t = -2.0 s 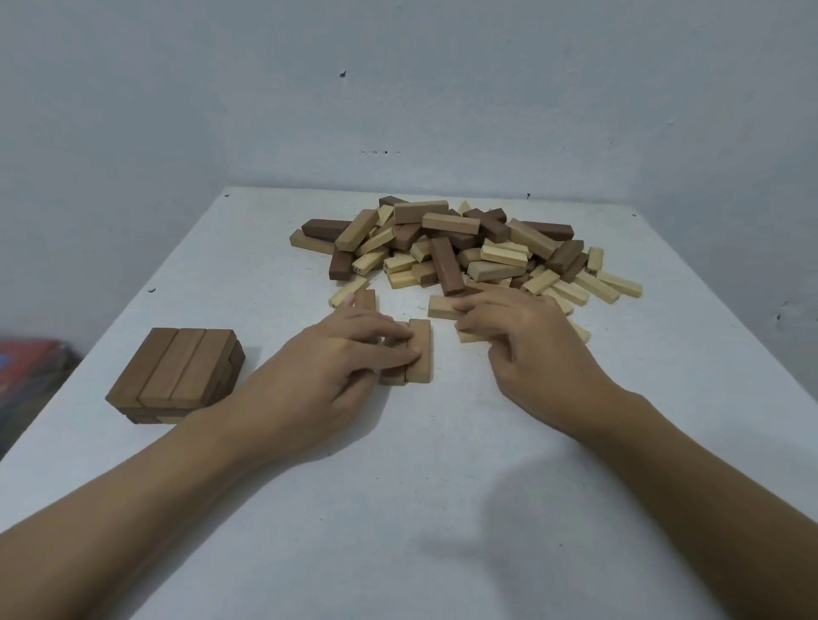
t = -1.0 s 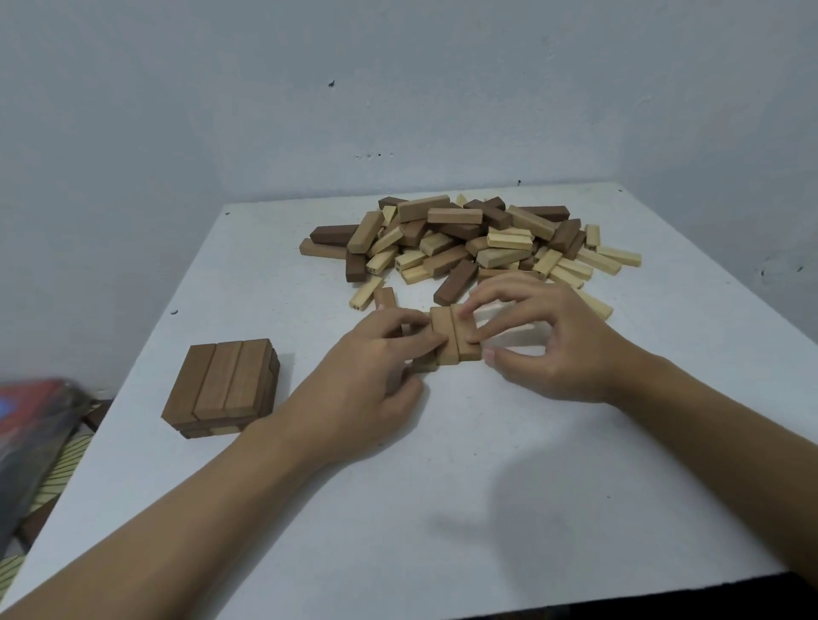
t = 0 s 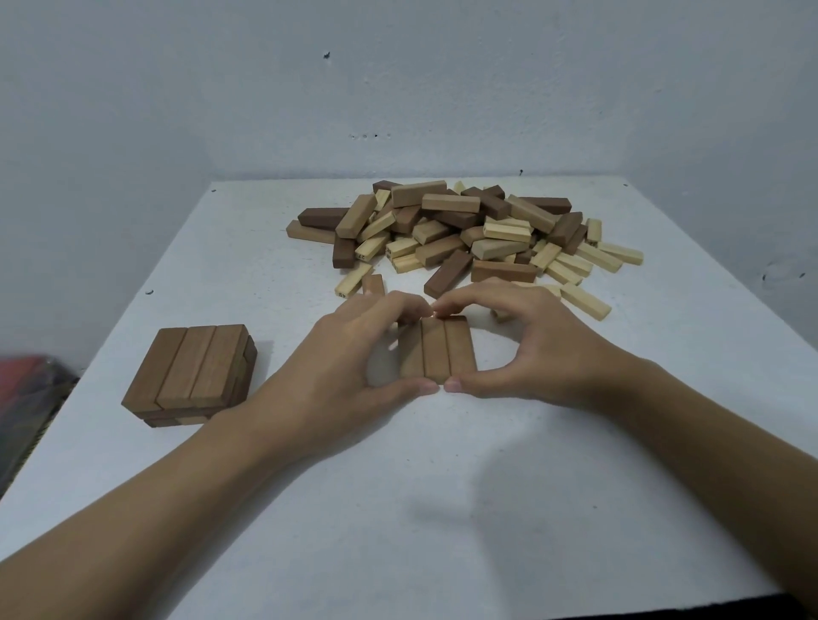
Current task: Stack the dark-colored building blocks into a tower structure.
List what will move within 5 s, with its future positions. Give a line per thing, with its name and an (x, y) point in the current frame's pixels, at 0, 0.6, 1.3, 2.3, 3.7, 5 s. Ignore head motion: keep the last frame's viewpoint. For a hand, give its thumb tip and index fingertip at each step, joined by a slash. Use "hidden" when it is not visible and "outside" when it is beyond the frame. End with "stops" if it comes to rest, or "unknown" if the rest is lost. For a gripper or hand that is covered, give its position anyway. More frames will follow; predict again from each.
light brown wooden block: (410, 350) (411, 349) (419, 363) (443, 378) (451, 375) (350, 358)
light brown wooden block: (436, 349) (437, 350) (437, 348) (445, 354) (449, 353) (346, 329)
light brown wooden block: (460, 348) (460, 348) (453, 333) (446, 333) (444, 333) (342, 304)
left hand: (438, 383)/(434, 318) (429, 354)/(417, 352) (419, 376)/(430, 335) (458, 388)/(455, 351) (442, 387)/(455, 329) (335, 389)/(340, 296)
right hand: (449, 383)/(433, 309) (478, 354)/(447, 302) (487, 331)/(457, 332) (478, 379)/(458, 314) (468, 383)/(448, 282) (384, 373)/(391, 317)

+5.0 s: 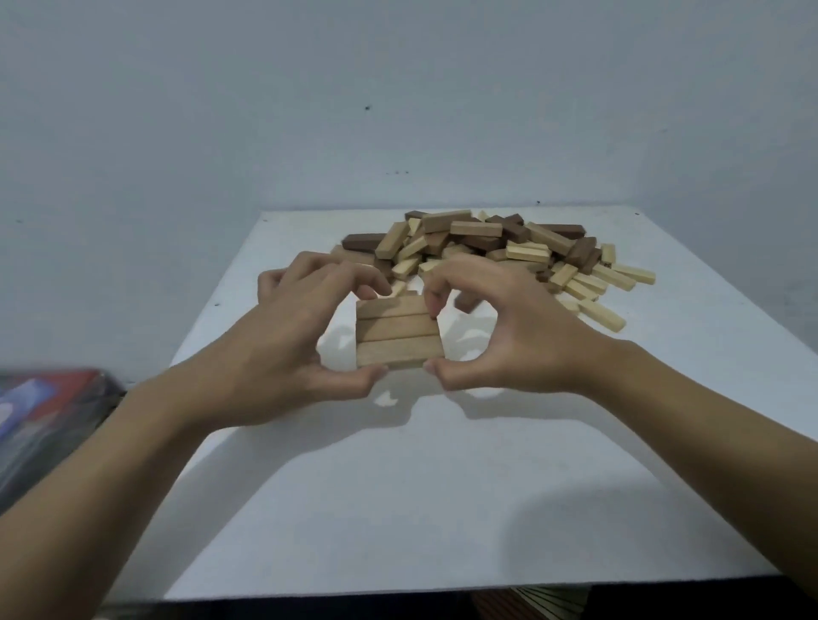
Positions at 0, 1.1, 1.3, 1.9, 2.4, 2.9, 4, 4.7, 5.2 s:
light brown wooden block: (400, 352) (244, 369) (243, 370) (250, 370) stops
light brown wooden block: (397, 327) (245, 347) (244, 348) (252, 348) stops
light brown wooden block: (394, 307) (247, 329) (247, 330) (254, 330) (262, 328) stops
dark brown wooden block: (364, 242) (364, 242) (364, 242) (364, 242) (364, 242) (364, 242) (366, 245) (350, 230) (416, 282)
dark brown wooden block: (417, 215) (417, 215) (417, 215) (417, 215) (417, 215) (417, 215) (417, 215) (419, 202) (473, 225)
left hand: (389, 374)/(392, 300) (223, 388)/(250, 298) (221, 396)/(245, 299) (236, 391)/(229, 319) (233, 386)/(243, 326) (222, 380)/(214, 308) (363, 237)/(379, 226) (348, 237)/(360, 228) (426, 293)/(422, 280)
right hand: (427, 367)/(434, 319) (257, 386)/(284, 335) (251, 392)/(281, 334) (258, 397)/(312, 311) (269, 379)/(305, 311) (278, 359)/(308, 296) (409, 182)/(405, 192) (406, 188)/(420, 186) (451, 226)/(453, 224)

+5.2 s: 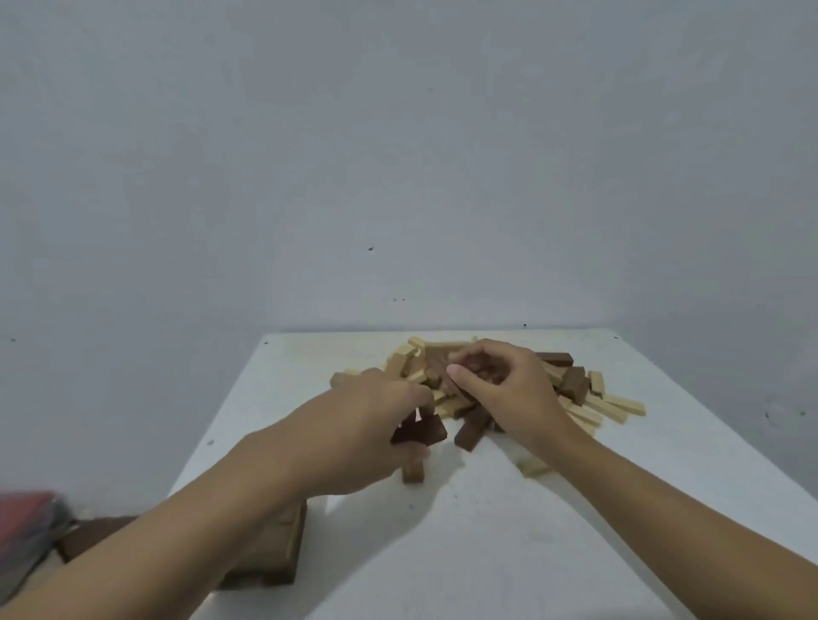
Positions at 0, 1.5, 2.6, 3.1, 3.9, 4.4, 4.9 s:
dark brown wooden block: (419, 431) (439, 541) (443, 533) (448, 536) (446, 534) (444, 535) (378, 496)
dark brown wooden block: (470, 369) (491, 529) (465, 523) (473, 536) (470, 534) (468, 532) (410, 492)
dark brown wooden block: (473, 430) (484, 472) (489, 525) (498, 536) (494, 533) (493, 530) (440, 489)
left hand: (430, 443)/(425, 429) (512, 581)/(473, 486) (474, 569)/(469, 501) (480, 598)/(456, 483) (483, 590)/(468, 500) (483, 589)/(463, 506) (418, 579)/(413, 466)
right hand: (450, 369)/(452, 368) (511, 486)/(482, 484) (495, 570)/(461, 487) (502, 594)/(471, 485) (484, 584)/(471, 493) (485, 585)/(475, 497) (422, 554)/(428, 466)

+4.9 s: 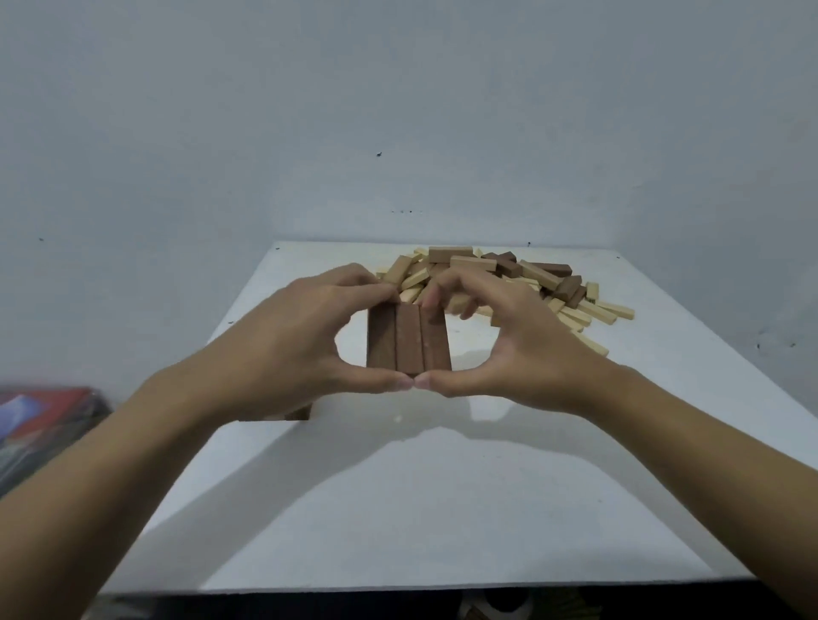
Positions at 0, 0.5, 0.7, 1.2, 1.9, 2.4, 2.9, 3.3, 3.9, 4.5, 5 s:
dark brown wooden block: (381, 339) (251, 337) (247, 347) (252, 354) (250, 354) stops
dark brown wooden block: (409, 339) (279, 336) (272, 347) (274, 353) (277, 354) (273, 353) stops
dark brown wooden block: (436, 339) (307, 336) (300, 346) (296, 350) (303, 353) (298, 353) stops
reddish brown wooden block: (413, 334) (413, 334) (413, 334) (413, 334) (413, 334) (413, 334) (413, 334) (418, 332) (436, 343) stops
reddish brown wooden block: (518, 319) (518, 319) (518, 319) (518, 319) (518, 319) (518, 319) (517, 319) (516, 319) (501, 328) (449, 352) (450, 352)
left hand: (412, 381)/(413, 316) (265, 373)/(276, 317) (250, 379)/(271, 326) (247, 398)/(276, 319) (255, 394)/(271, 315) (259, 378)/(282, 307) (387, 330)/(396, 317) (431, 366)/(422, 347) (439, 367)/(449, 363) (425, 364)/(445, 349) (417, 356)/(455, 343)
right hand: (417, 381)/(426, 313) (268, 372)/(289, 296) (251, 381)/(275, 304) (248, 361)/(283, 312) (258, 385)/(282, 329) (260, 377)/(288, 320) (425, 329)/(426, 331) (501, 347)/(501, 324) (499, 328)/(489, 330) (498, 352)/(455, 341) (465, 307)/(458, 299)

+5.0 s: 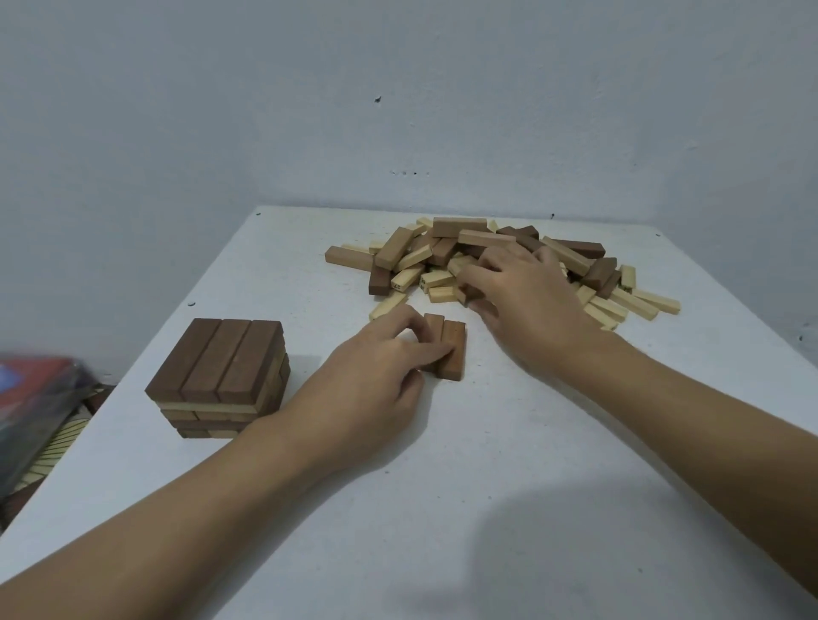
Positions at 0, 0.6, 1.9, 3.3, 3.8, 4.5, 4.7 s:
reddish brown wooden block: (431, 341) (404, 336) (442, 377) (446, 361) (445, 343) (454, 342) (455, 342)
reddish brown wooden block: (452, 350) (424, 339) (467, 371) (456, 377) (451, 361) (460, 360) (461, 360)
medium brown wooden block: (470, 290) (468, 303) (488, 371) (475, 394) (459, 382) stops
left hand: (410, 358)/(459, 341) (402, 345)/(428, 336) (468, 411)/(464, 330) (491, 422)/(457, 351) (444, 389)/(448, 335) (457, 388)/(450, 343) (454, 387)/(446, 345)
right hand: (473, 294)/(466, 283) (492, 308)/(458, 315) (501, 397)/(466, 330) (474, 404)/(467, 320) (478, 389)/(471, 321) (480, 387)/(470, 322) (467, 383)/(469, 317)

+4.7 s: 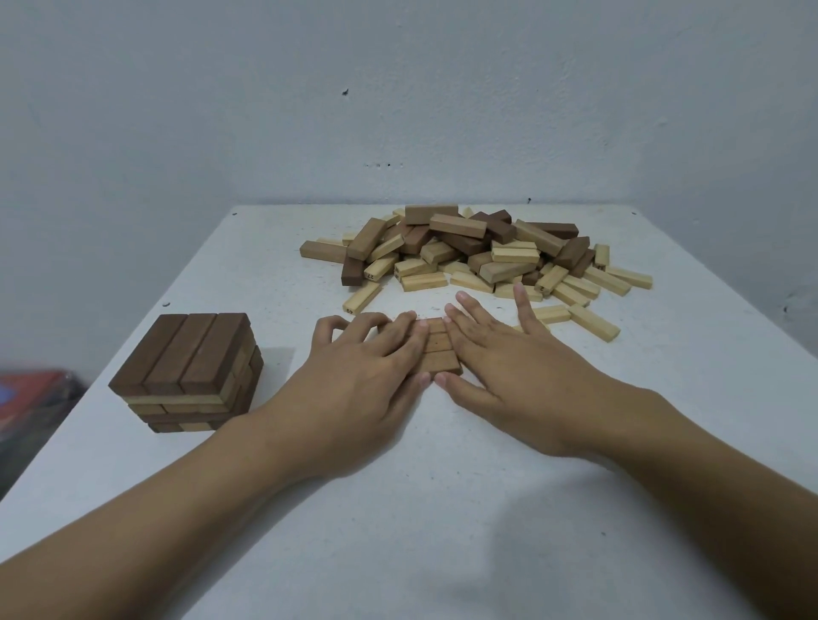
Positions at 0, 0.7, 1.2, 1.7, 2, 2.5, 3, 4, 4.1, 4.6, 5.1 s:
reddish brown wooden block: (426, 326) (418, 328) (368, 275) (176, 297) (160, 308) (166, 314) (172, 314) (179, 311) (178, 312) (178, 313) (156, 317)
reddish brown wooden block: (431, 343) (420, 345) (371, 299) (175, 319) (159, 329) (163, 333) (171, 332) (178, 330) (177, 331) (175, 333) (156, 336)
medium brown wooden block: (432, 362) (423, 365) (375, 330) (171, 347) (158, 354) (161, 359) (169, 360) (174, 357) (172, 358) (171, 359) (157, 363)
left hand: (424, 369)/(419, 330) (421, 381)/(415, 324) (359, 353)/(364, 262) (143, 373)/(181, 245) (121, 375)/(162, 270) (125, 387)/(163, 281) (101, 408)/(139, 310) (139, 382)/(167, 308) (146, 381)/(174, 311) (140, 386)/(168, 312) (113, 376)/(124, 291)
right hand: (437, 365)/(440, 302) (436, 380)/(417, 331) (398, 344)/(395, 284) (198, 372)/(209, 320) (178, 371)/(191, 324) (168, 377)/(190, 307) (156, 388)/(249, 293) (188, 375)/(237, 296) (185, 375)/(232, 295) (190, 374)/(221, 298) (183, 372)/(250, 279)

